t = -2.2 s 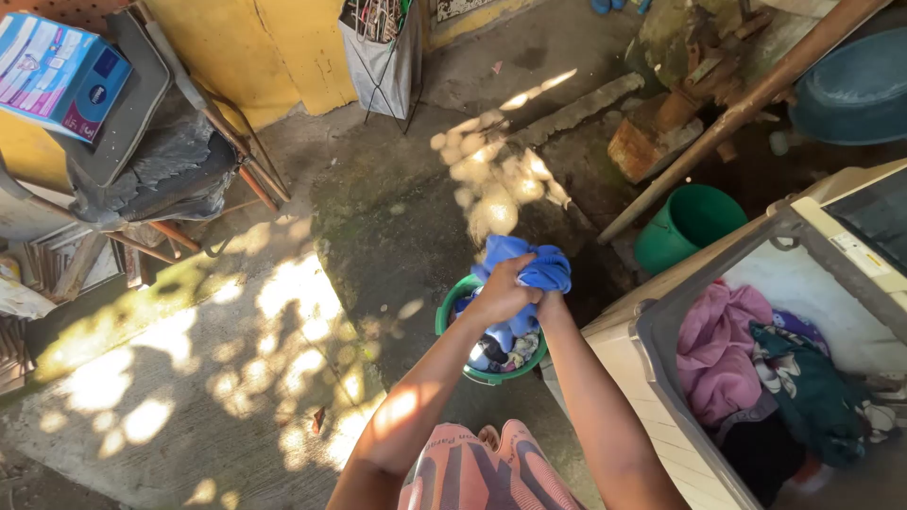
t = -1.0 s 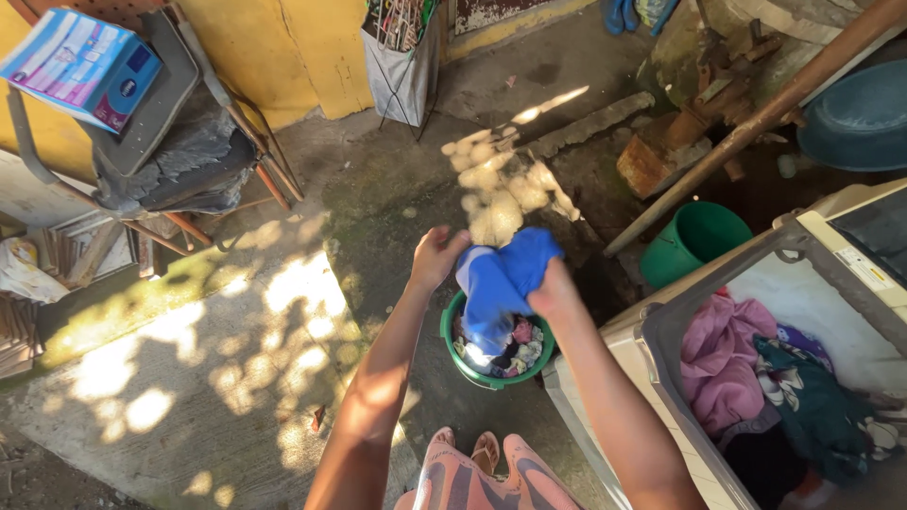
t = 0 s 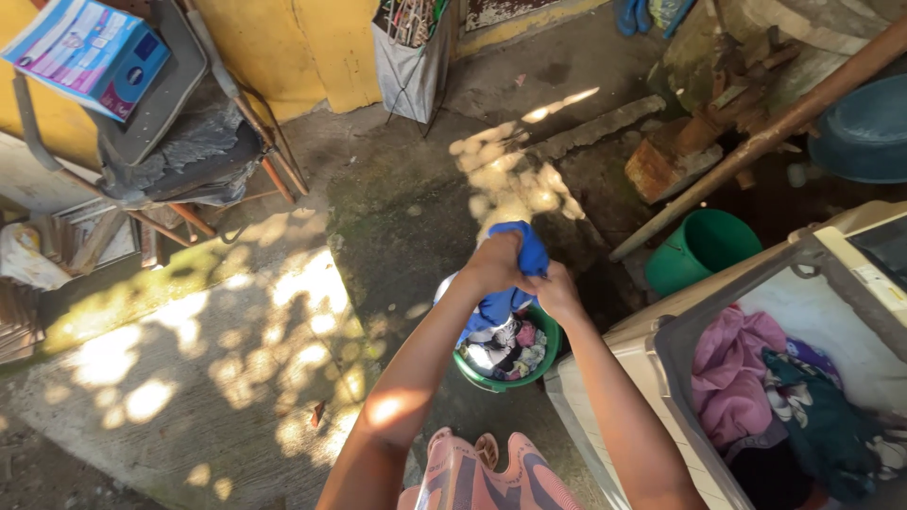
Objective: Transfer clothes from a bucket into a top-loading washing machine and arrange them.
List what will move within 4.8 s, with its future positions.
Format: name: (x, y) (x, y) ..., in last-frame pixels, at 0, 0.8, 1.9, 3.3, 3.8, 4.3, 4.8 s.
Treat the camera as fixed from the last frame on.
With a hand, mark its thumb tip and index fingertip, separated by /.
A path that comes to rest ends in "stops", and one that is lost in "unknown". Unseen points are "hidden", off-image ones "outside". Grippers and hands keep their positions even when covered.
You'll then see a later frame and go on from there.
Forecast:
bright blue and white garment: (513, 272) (530, 304) (520, 302) (520, 289) (521, 301) (543, 268) (522, 271)
left hand: (528, 288)/(514, 254) (520, 255)/(531, 254) (523, 282)/(536, 264) (524, 269)/(535, 258) (543, 268)/(549, 269) (485, 252)/(483, 265) (524, 277)/(539, 253)
right hand: (522, 270)/(523, 257) (555, 292)/(581, 287) (540, 266)/(526, 260) (532, 252)/(516, 246) (498, 279)/(487, 271) (629, 246)/(651, 231) (519, 293)/(516, 289)

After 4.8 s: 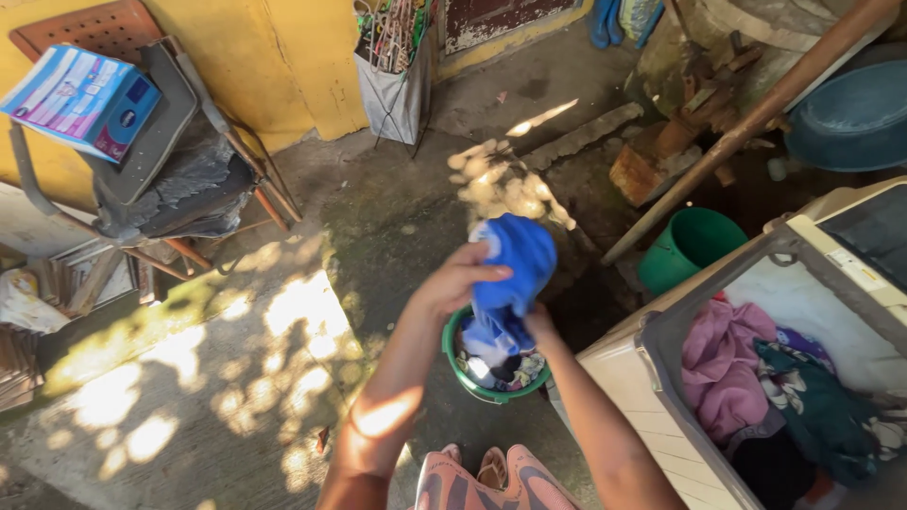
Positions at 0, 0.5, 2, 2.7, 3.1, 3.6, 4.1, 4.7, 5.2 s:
bright blue and white garment: (510, 276) (520, 270) (625, 264) (865, 436) (742, 436) stops
navy shorts with white panels: (491, 339) (491, 339) (491, 339) (491, 339) (491, 339) (491, 339) (491, 339) (483, 329) (505, 322)
left hand: (509, 279)/(522, 256) (392, 308)/(413, 298) (555, 238)/(573, 237) (789, 372)/(793, 379) (757, 405)/(767, 348) (597, 278)/(598, 260) (480, 323)/(479, 313) (473, 341)/(476, 327) (513, 320)/(501, 297)
right hand: (511, 299)/(508, 296) (585, 239)/(568, 229) (744, 288)/(729, 270) outside (813, 460)/(849, 434) (615, 328)/(631, 302) (502, 345)/(505, 325) (492, 363)/(500, 334) (508, 332)/(512, 317)

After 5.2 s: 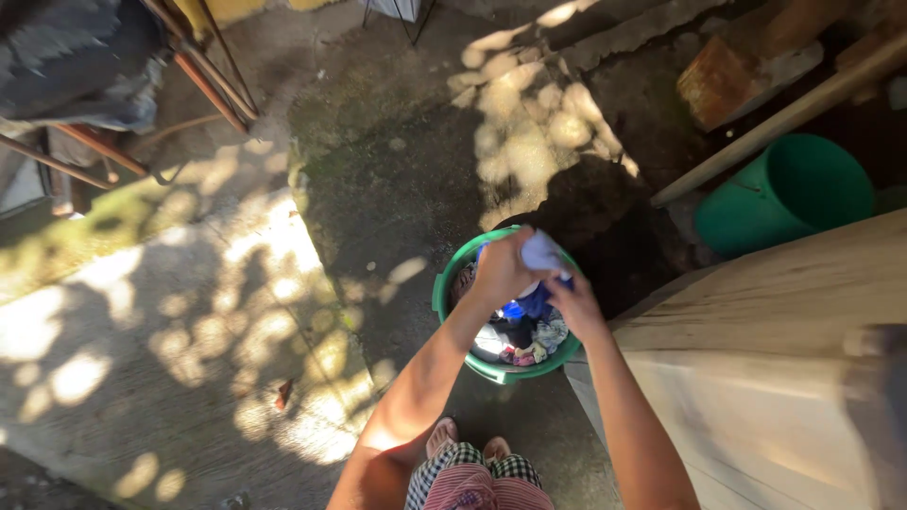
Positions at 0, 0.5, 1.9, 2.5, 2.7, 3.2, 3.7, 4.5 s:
navy shorts with white panels: (536, 272) (595, 241) (615, 184) (607, 239) (579, 249) (583, 264) (622, 262) (587, 294)
left hand: (555, 273)/(539, 233) (568, 283)/(556, 202) (564, 249)/(548, 182) (753, 115)/(749, 115) (612, 330)/(599, 216) (489, 143)/(518, 164) (519, 259)/(484, 229) (601, 210)/(557, 214)
right hand: (538, 286)/(544, 263) (658, 203)/(638, 197) outside (587, 239)/(618, 211) (689, 164)/(653, 168) (730, 136)/(684, 180) (779, 162)/(751, 198) (754, 183)/(800, 147)

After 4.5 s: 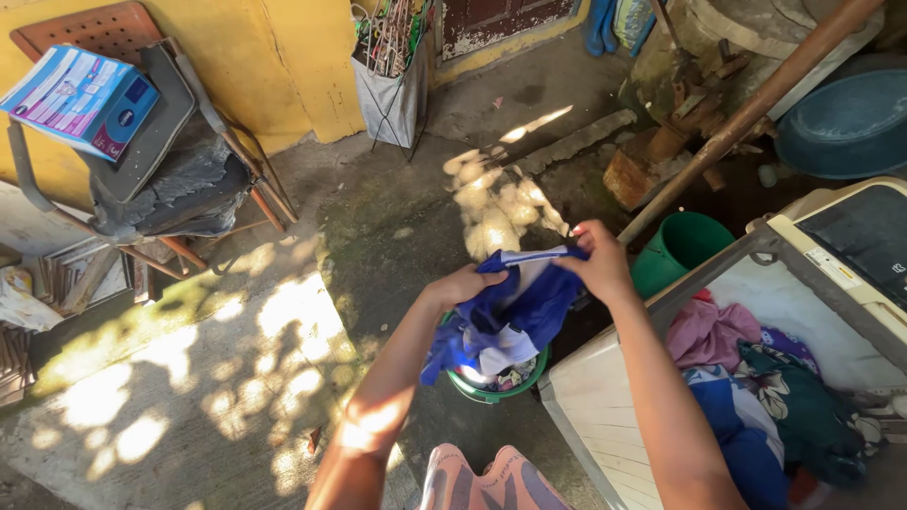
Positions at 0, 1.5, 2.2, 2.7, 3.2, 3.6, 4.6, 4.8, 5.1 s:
navy shorts with white panels: (507, 312) (508, 304) (498, 302) (496, 309) (497, 315) (491, 308) (478, 301) (495, 310) (490, 313)
left hand: (507, 273)/(493, 277) (539, 249)/(539, 248) (496, 272)/(503, 269) (491, 255)/(503, 263) (502, 324)/(496, 316) (483, 279)/(492, 282) (482, 279)/(488, 266) (496, 312)/(479, 291) (495, 302)/(500, 283)
right hand: (559, 259)/(573, 245) (537, 247)/(520, 254) (537, 266)/(521, 267) (513, 297)/(520, 300) (513, 275)/(510, 277) (530, 285)/(513, 274) (503, 300)/(497, 279) (515, 271)/(512, 267) (498, 270)/(487, 271)

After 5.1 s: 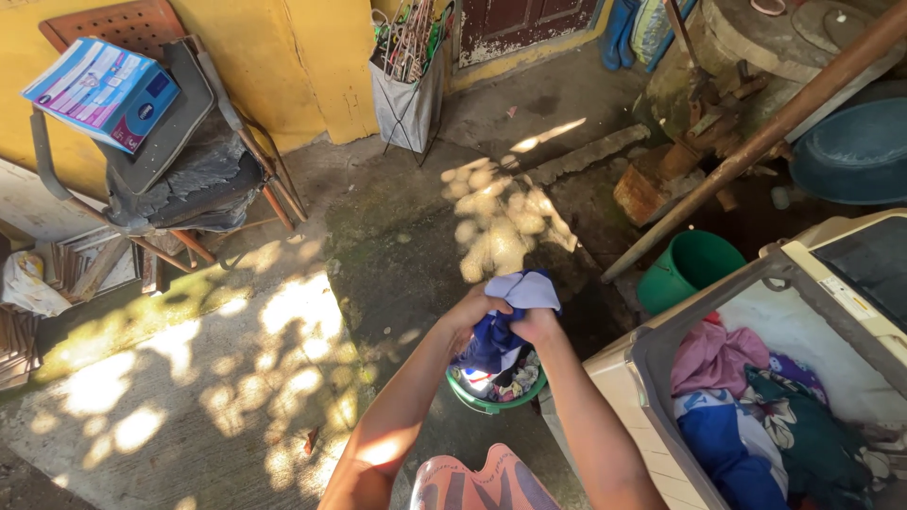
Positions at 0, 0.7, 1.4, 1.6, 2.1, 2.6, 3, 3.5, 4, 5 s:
navy shorts with white panels: (503, 319) (517, 289) (506, 311) (512, 312) (521, 307) (504, 310) (511, 309) (495, 305) (491, 287) (510, 301)
left hand: (509, 308)/(514, 289) (469, 274)/(472, 274) (449, 312)/(447, 325) (492, 317)/(495, 322) (497, 261)/(502, 268) (503, 325)/(485, 299) (492, 287)/(493, 283) (498, 261)/(511, 270) (504, 309)/(485, 273) (531, 291)/(537, 290)
right hand: (514, 277)/(502, 277) (594, 291)/(624, 250) (545, 269)/(534, 267) (534, 272)/(526, 271) (551, 307)/(566, 300) (502, 268)/(486, 263) (533, 272)/(520, 273) (525, 292)/(514, 289) (507, 261)/(490, 263) (535, 267)/(513, 267)

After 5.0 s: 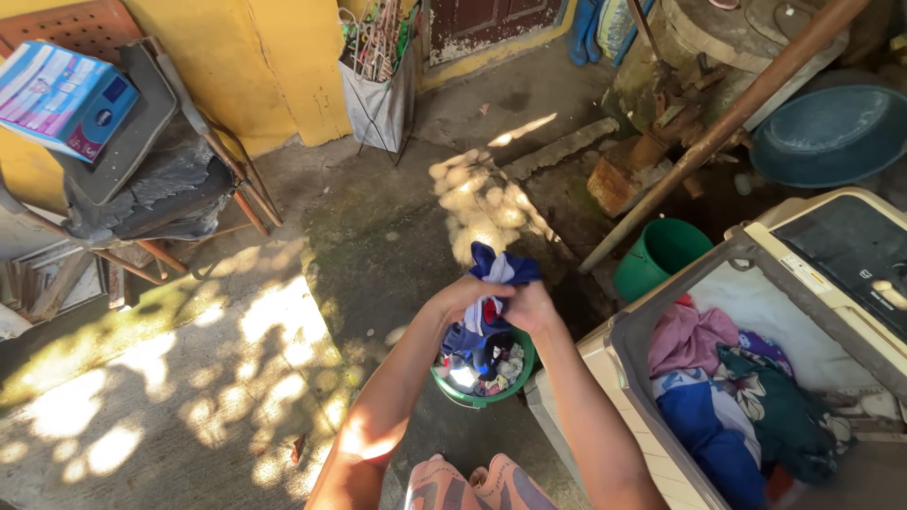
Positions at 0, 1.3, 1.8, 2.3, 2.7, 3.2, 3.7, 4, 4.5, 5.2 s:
navy shorts with white panels: (489, 295) (483, 298) (469, 294) (473, 305) (517, 304) (548, 284) (751, 324) (841, 382) (678, 370) (654, 357)
left hand: (509, 283)/(515, 282) (495, 291)/(486, 289) (468, 301)/(479, 282) (399, 267)/(405, 265) (490, 335)/(465, 307) (504, 276)/(523, 269) (708, 291)/(726, 294) (755, 339)/(769, 327) (691, 352)/(677, 327) (479, 284)/(485, 278)
right hand: (512, 260)/(490, 261) (511, 275)/(486, 276) (529, 321)/(549, 265) (545, 274)/(537, 268) (554, 256)/(542, 247) (637, 285)/(628, 268) (831, 361)/(804, 337) outside (711, 410)/(739, 410) (490, 322)/(496, 304)

